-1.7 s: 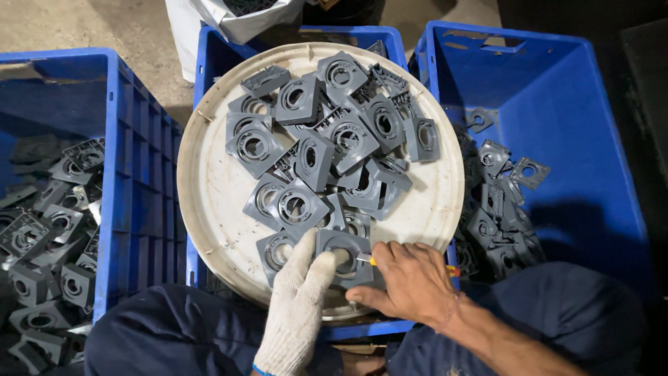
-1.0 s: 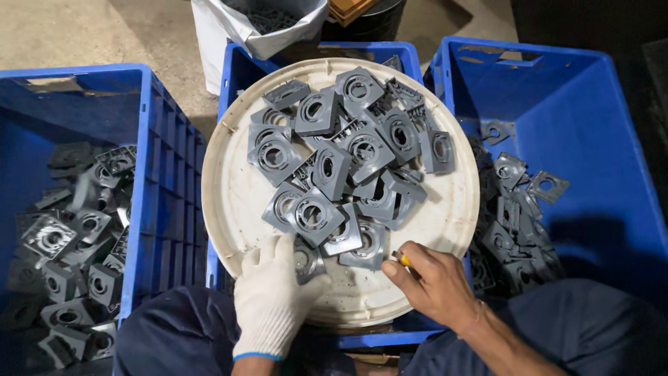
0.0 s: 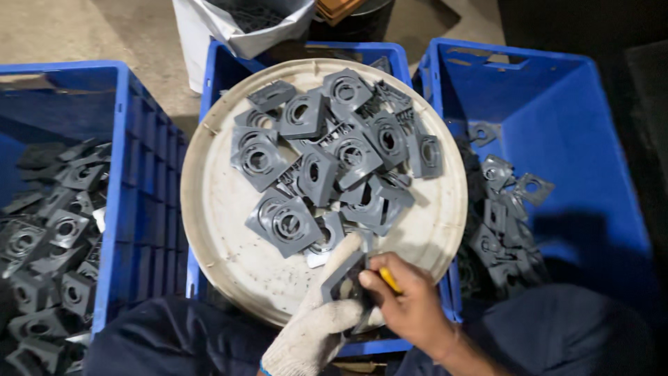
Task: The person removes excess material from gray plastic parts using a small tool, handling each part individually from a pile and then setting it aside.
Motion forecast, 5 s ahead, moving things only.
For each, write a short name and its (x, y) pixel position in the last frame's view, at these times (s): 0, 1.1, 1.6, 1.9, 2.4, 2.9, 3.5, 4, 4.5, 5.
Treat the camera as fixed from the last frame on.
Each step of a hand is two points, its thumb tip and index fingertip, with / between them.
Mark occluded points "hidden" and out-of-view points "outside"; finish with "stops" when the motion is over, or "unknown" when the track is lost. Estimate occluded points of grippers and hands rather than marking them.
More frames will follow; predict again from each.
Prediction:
yellow utility knife: (390, 280) (407, 297) (405, 291) (406, 299) (416, 294) (416, 280) (393, 314) (390, 318) (392, 306) (409, 295)
gray square plastic part: (347, 277) (361, 279) (362, 291) (359, 286) (373, 270) (340, 277) (351, 284) (352, 288) (361, 294) (367, 281)
left hand: (354, 301)/(355, 238) (371, 308)/(353, 247) (369, 313)/(352, 252) (369, 313)/(352, 251) (364, 316)/(335, 241) (363, 314)/(335, 229) (378, 348)/(357, 250) (380, 350)/(359, 251) (384, 363)/(366, 255) (364, 298)/(341, 236)
right hand: (364, 276)/(372, 269) (351, 313)/(384, 295) (349, 319)/(379, 283) (348, 318)/(382, 299) (385, 297)/(391, 277) (401, 282)/(390, 256) (374, 322)/(367, 309) (375, 325)/(367, 310) (374, 313)/(370, 300) (385, 278)/(374, 285)

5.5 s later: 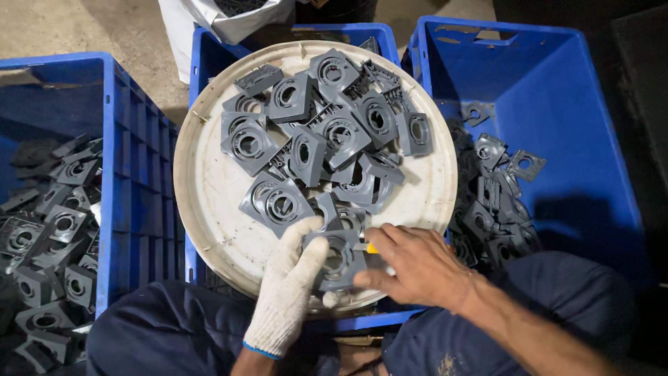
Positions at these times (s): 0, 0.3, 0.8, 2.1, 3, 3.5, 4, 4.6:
yellow utility knife: (402, 249) (404, 255) (394, 239) (395, 255) (392, 257) (384, 271) (399, 261) (382, 279)
gray square plastic part: (338, 260) (340, 264) hidden (52, 249) stops
gray square plastic part: (325, 210) (325, 210) (325, 210) (341, 259) (351, 263) (350, 255) (314, 249) (339, 261)
left hand: (320, 242)/(325, 225) (322, 248)/(325, 229) (219, 218)/(229, 205) (360, 293)/(334, 216) (362, 286)/(347, 224) (362, 292)/(339, 217) (335, 271)/(310, 207) (373, 315)/(344, 226)
right hand: (360, 278)/(371, 238) (351, 301)/(379, 255) (352, 241)/(362, 220) (354, 283)/(365, 241) (338, 293)/(370, 253) (352, 277)/(363, 272) (373, 272)/(367, 234) (360, 285)/(357, 274)

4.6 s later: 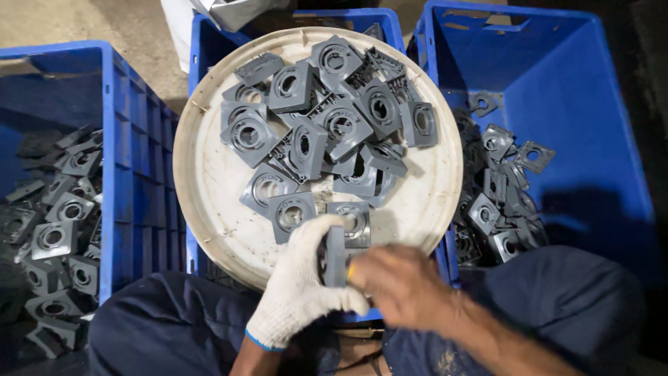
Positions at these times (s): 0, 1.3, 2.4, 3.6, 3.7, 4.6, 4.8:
yellow utility knife: (378, 274) (381, 262) (399, 257) (393, 248) (399, 240) (387, 258) (387, 256)
gray square plastic part: (292, 216) (292, 216) (292, 216) (327, 247) (326, 247) (338, 254) (342, 260)
left hand: (368, 310)/(340, 220) (366, 314)/(341, 214) (315, 243)/(319, 221) (357, 287)/(326, 206) (353, 287)/(327, 206) (353, 282)/(336, 222) (358, 288)/(343, 225)
right hand: (356, 280)/(352, 269) (354, 272)/(358, 271) (346, 288)/(373, 261) (364, 253)/(360, 227) (374, 242)/(372, 216) (331, 286)/(366, 256) (329, 292)/(362, 247)

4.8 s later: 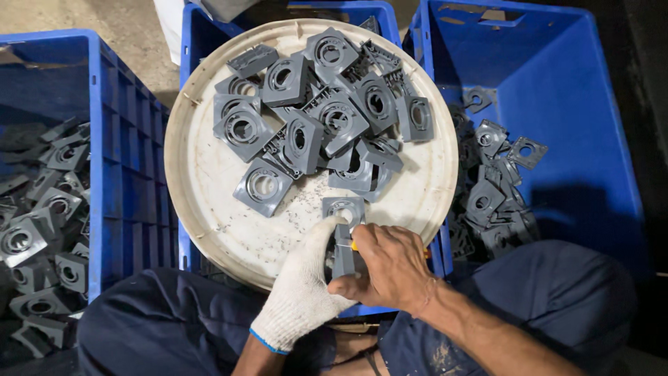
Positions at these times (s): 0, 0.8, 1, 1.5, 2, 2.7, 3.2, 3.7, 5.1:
yellow utility knife: (386, 250) (387, 255) (391, 246) (404, 241) (379, 271) (390, 246) (385, 256) (399, 240) (406, 255)
gray square plastic part: (343, 254) (342, 244) (347, 235) (319, 243) (332, 247) (341, 260) (344, 252) (327, 239) (75, 220)
gray square plastic part: (343, 213) (343, 213) (343, 213) (343, 213) (343, 213) (343, 213) (343, 213) (343, 213) (343, 263)
left hand: (358, 283)/(342, 218) (360, 272)/(337, 207) (354, 270)/(316, 201) (347, 282)/(321, 199) (369, 303)/(339, 214) (372, 325)/(354, 220) (373, 310)/(343, 210) (314, 226)/(316, 208) (338, 286)/(332, 205)
right hand: (328, 286)/(361, 241) (341, 272)/(368, 257) (361, 253)/(369, 245) (384, 236)/(373, 222) (358, 277)/(350, 266) (373, 234)/(368, 231) (361, 268)/(364, 267) (372, 240)/(372, 223) (383, 247)/(356, 236)

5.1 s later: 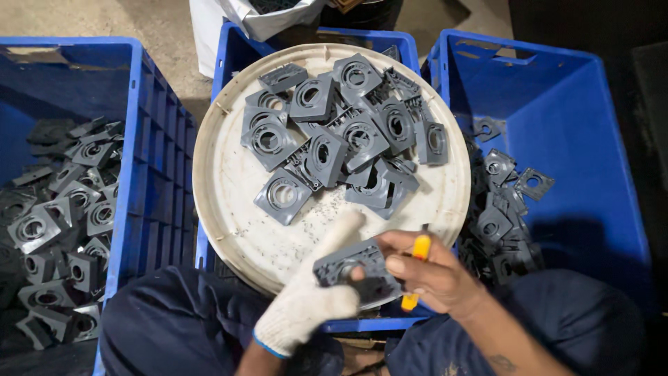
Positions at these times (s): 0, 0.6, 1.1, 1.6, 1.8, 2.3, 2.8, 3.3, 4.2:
yellow utility knife: (416, 269) (397, 259) (410, 267) (403, 258) (401, 262) (404, 259) (392, 294) (394, 261) (389, 262)
gray square plastic part: (357, 274) (367, 266) (345, 260) (357, 263) (358, 262) (351, 262) (349, 265) (355, 268) (375, 276)
left hand: (354, 294)/(347, 219) (389, 304)/(359, 213) (375, 297)/(349, 222) (372, 288)/(352, 226) (368, 290)/(353, 228) (386, 311)/(351, 226) (378, 319)/(351, 228) (383, 328)/(359, 231) (385, 303)/(355, 219)
right hand: (394, 260)/(368, 249) (360, 268)/(361, 270) (379, 279)/(374, 252) (352, 298)/(375, 242) (345, 299)/(378, 255) (389, 246)/(380, 244) (375, 302)/(367, 294) (378, 250)/(374, 246) (362, 266)/(380, 278)

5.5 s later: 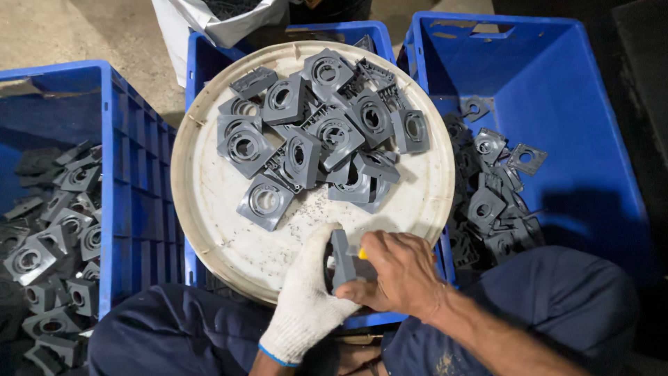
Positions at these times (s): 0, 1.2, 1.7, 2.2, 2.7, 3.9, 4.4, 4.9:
yellow utility knife: (392, 258) (388, 258) (384, 256) (401, 240) (395, 248) (395, 249) (373, 286) (392, 251)
gray square plastic part: (341, 261) (346, 262) (347, 256) (322, 244) (328, 249) hidden hidden hidden
gray square plastic part: (376, 184) (376, 184) (376, 184) (376, 184) (376, 184) (350, 262) (336, 264) (336, 259)
left hand: (362, 289)/(335, 225) (358, 288)/(332, 224) (359, 292)/(333, 223) (302, 236)/(322, 222) (307, 243)/(325, 233) (367, 307)/(346, 221) (373, 295)/(321, 210) (365, 294)/(332, 216)
right hand: (339, 290)/(373, 256) (343, 292)/(372, 260) (353, 272)/(363, 263) (368, 240)/(373, 216) (340, 285)/(373, 245) (363, 259)/(351, 255) (347, 279)/(347, 281) (355, 272)/(359, 231)

